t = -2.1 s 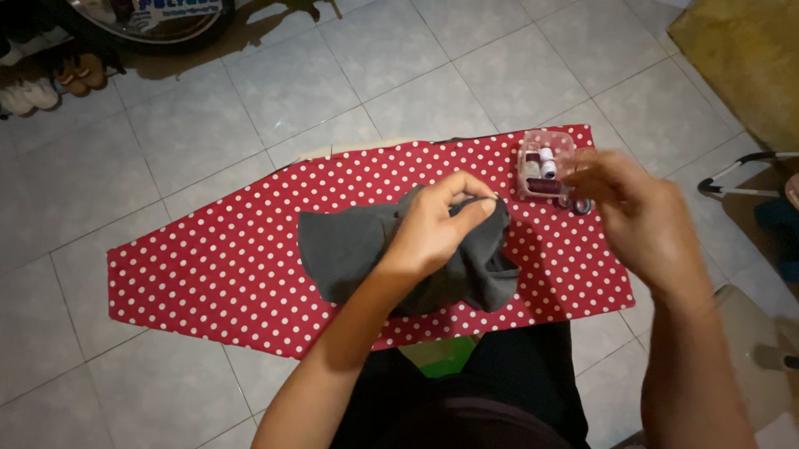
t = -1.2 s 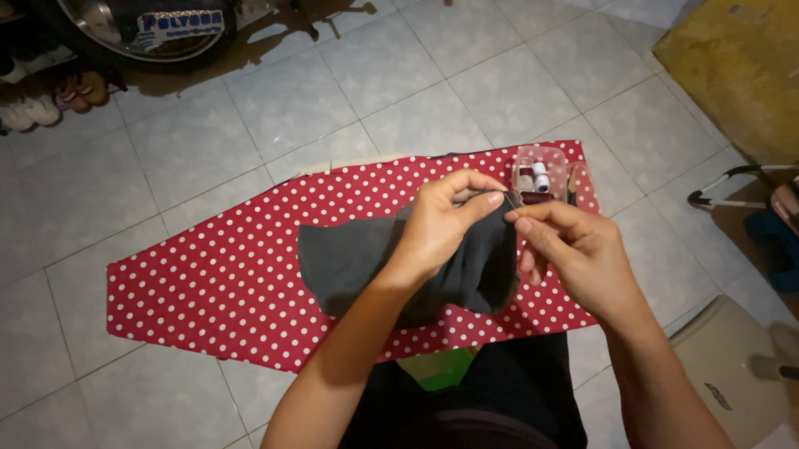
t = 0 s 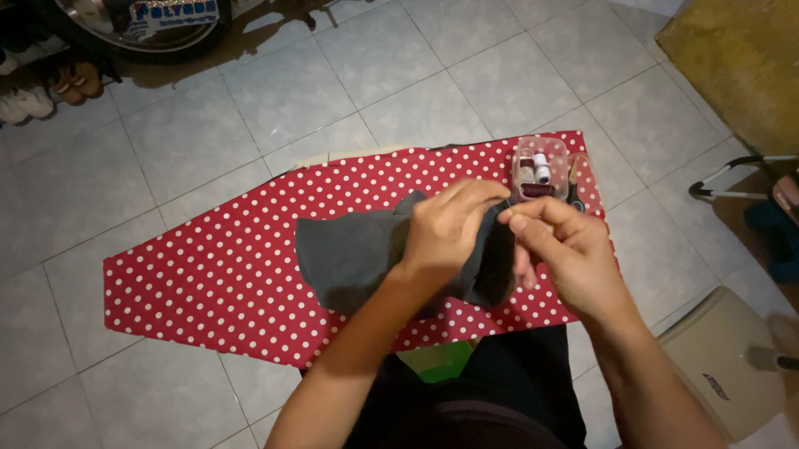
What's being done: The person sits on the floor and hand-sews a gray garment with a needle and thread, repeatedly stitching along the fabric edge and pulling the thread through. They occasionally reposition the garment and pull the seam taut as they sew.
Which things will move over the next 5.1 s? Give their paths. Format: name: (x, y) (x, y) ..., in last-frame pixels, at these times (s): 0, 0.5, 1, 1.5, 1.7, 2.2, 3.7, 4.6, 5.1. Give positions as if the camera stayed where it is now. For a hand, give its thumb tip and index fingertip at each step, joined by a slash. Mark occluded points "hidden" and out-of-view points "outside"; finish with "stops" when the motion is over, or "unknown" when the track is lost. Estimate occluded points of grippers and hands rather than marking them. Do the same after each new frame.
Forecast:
sewing needle with thread: (509, 206) (516, 213) (523, 221) (531, 229) (526, 227) (515, 223) (524, 236) (509, 242) (515, 258)
left hand: (491, 199)/(499, 188) (497, 219)/(505, 205) (494, 223)/(500, 211) (506, 243)/(506, 230) (508, 240)/(510, 218) (500, 231)/(506, 216) (511, 248)/(521, 236) (503, 240)/(513, 222) (511, 253)/(518, 235)
right hand: (520, 220)/(504, 220) (520, 226)/(509, 229) (515, 234)/(518, 225) (514, 241)/(522, 236) (510, 244)/(519, 239) (523, 241)/(525, 221) (537, 215)/(531, 217) (522, 218)/(518, 230) (529, 198)/(526, 207)

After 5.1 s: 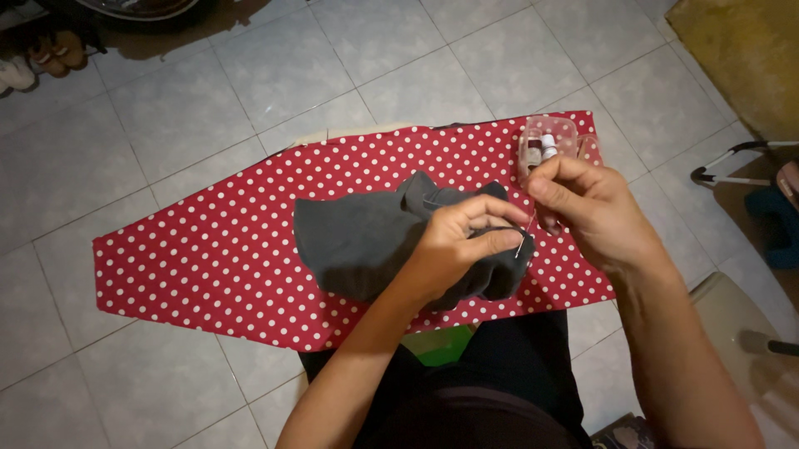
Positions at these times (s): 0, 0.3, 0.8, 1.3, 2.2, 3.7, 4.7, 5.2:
sewing needle with thread: (521, 244) (516, 247) hidden hidden hidden hidden (531, 177) (510, 224)
left hand: (517, 240)/(524, 221) (518, 239)/(530, 223) (519, 243)/(526, 227) (518, 247)/(527, 233) (516, 248)/(523, 237) (506, 248)/(514, 241) (507, 259)/(514, 197) (507, 249)/(509, 190)
right hand: (537, 183)/(534, 192) (544, 192)/(539, 197) (537, 186)/(536, 195) (533, 187)/(532, 196) (522, 198)/(525, 212) (587, 121)/(577, 146) (536, 167)/(538, 177) (522, 234)/(508, 228)

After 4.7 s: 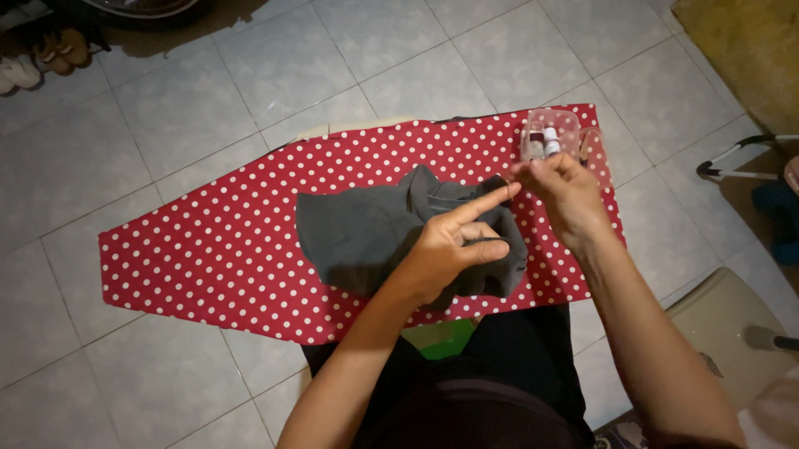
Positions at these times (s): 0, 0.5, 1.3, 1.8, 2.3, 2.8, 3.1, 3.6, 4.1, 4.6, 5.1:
sewing needle with thread: (532, 171) (510, 217) (529, 211) (529, 207) hidden hidden hidden (577, 227) hidden hidden hidden
left hand: (506, 252)/(514, 190) (506, 243)/(509, 183) (504, 233)/(506, 224) (509, 239)/(508, 229) (504, 236)/(503, 225) (490, 238)/(493, 231) (496, 240)/(496, 231) (520, 252)/(521, 231) (509, 230)/(511, 226) (508, 221)/(512, 217) (517, 221)/(520, 212)
right hand: (537, 161)/(539, 170) (522, 228)/(508, 221) (546, 209)/(540, 223) (551, 214)/(545, 230) (525, 253)/(524, 227) (533, 240)/(544, 226) (531, 247)/(538, 232) (542, 245)/(556, 241) (547, 234)/(567, 228) (541, 233)/(550, 218) (533, 228)/(545, 216)

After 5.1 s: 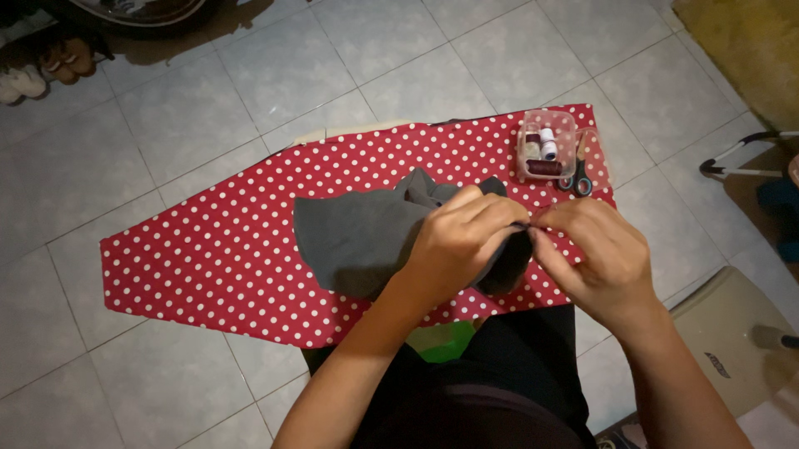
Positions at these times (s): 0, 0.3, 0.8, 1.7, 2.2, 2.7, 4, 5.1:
sewing needle with thread: hidden (534, 219) (533, 223) (535, 227) (533, 227) hidden (521, 231) (523, 232)
left hand: (515, 226)/(518, 217) (519, 234)/(521, 214) (523, 231)/(519, 216) (527, 237)/(525, 220) (526, 237)/(523, 225) (509, 222)/(511, 216) (509, 221)/(513, 217) (510, 236)/(513, 224)
right hand: (532, 231)/(543, 220) (543, 229)/(546, 224) (552, 219)/(540, 221) (544, 232)/(547, 225) (543, 234)/(544, 226) (620, 232)/(592, 191) (539, 248)/(526, 248) (533, 246)/(526, 236)

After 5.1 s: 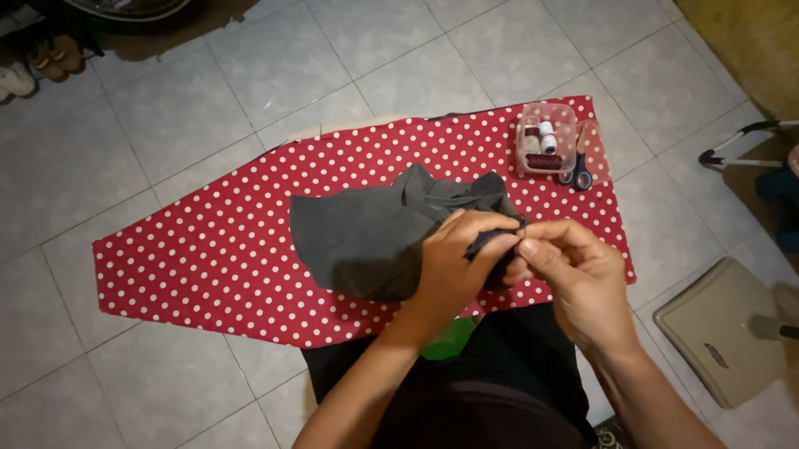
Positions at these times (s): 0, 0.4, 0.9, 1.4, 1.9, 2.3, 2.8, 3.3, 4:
sewing needle with thread: (521, 232) (521, 217) (521, 221) (526, 223) (531, 226) (518, 243) (513, 245) (519, 228) (558, 133)
right hand: (531, 246)/(525, 236) (551, 222)/(539, 203) (546, 230)/(540, 226) (545, 196)/(539, 202) (522, 208)/(516, 210) (525, 206)/(517, 189) (497, 266)/(529, 243) (539, 225)/(523, 212) (577, 120)/(569, 136)

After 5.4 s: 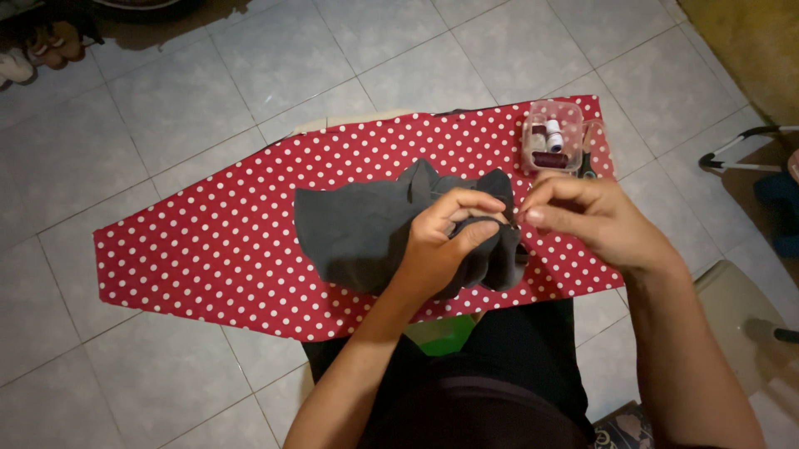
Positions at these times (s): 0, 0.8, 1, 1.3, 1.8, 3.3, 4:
sewing needle with thread: (517, 221) (547, 145) (546, 157) (553, 161) (586, 140) hidden hidden
left hand: (493, 227)/(497, 207) (499, 209)/(498, 202) (500, 209)/(497, 200) (500, 218)/(499, 210) (498, 224)/(497, 209) (482, 221)/(493, 205) (504, 243)/(527, 223)
right hand: (534, 217)/(527, 219) (558, 154)/(556, 166) (554, 176)/(549, 186) (560, 176)/(555, 184) (595, 157)/(584, 168) (533, 217)/(537, 211) (539, 221)/(540, 212)

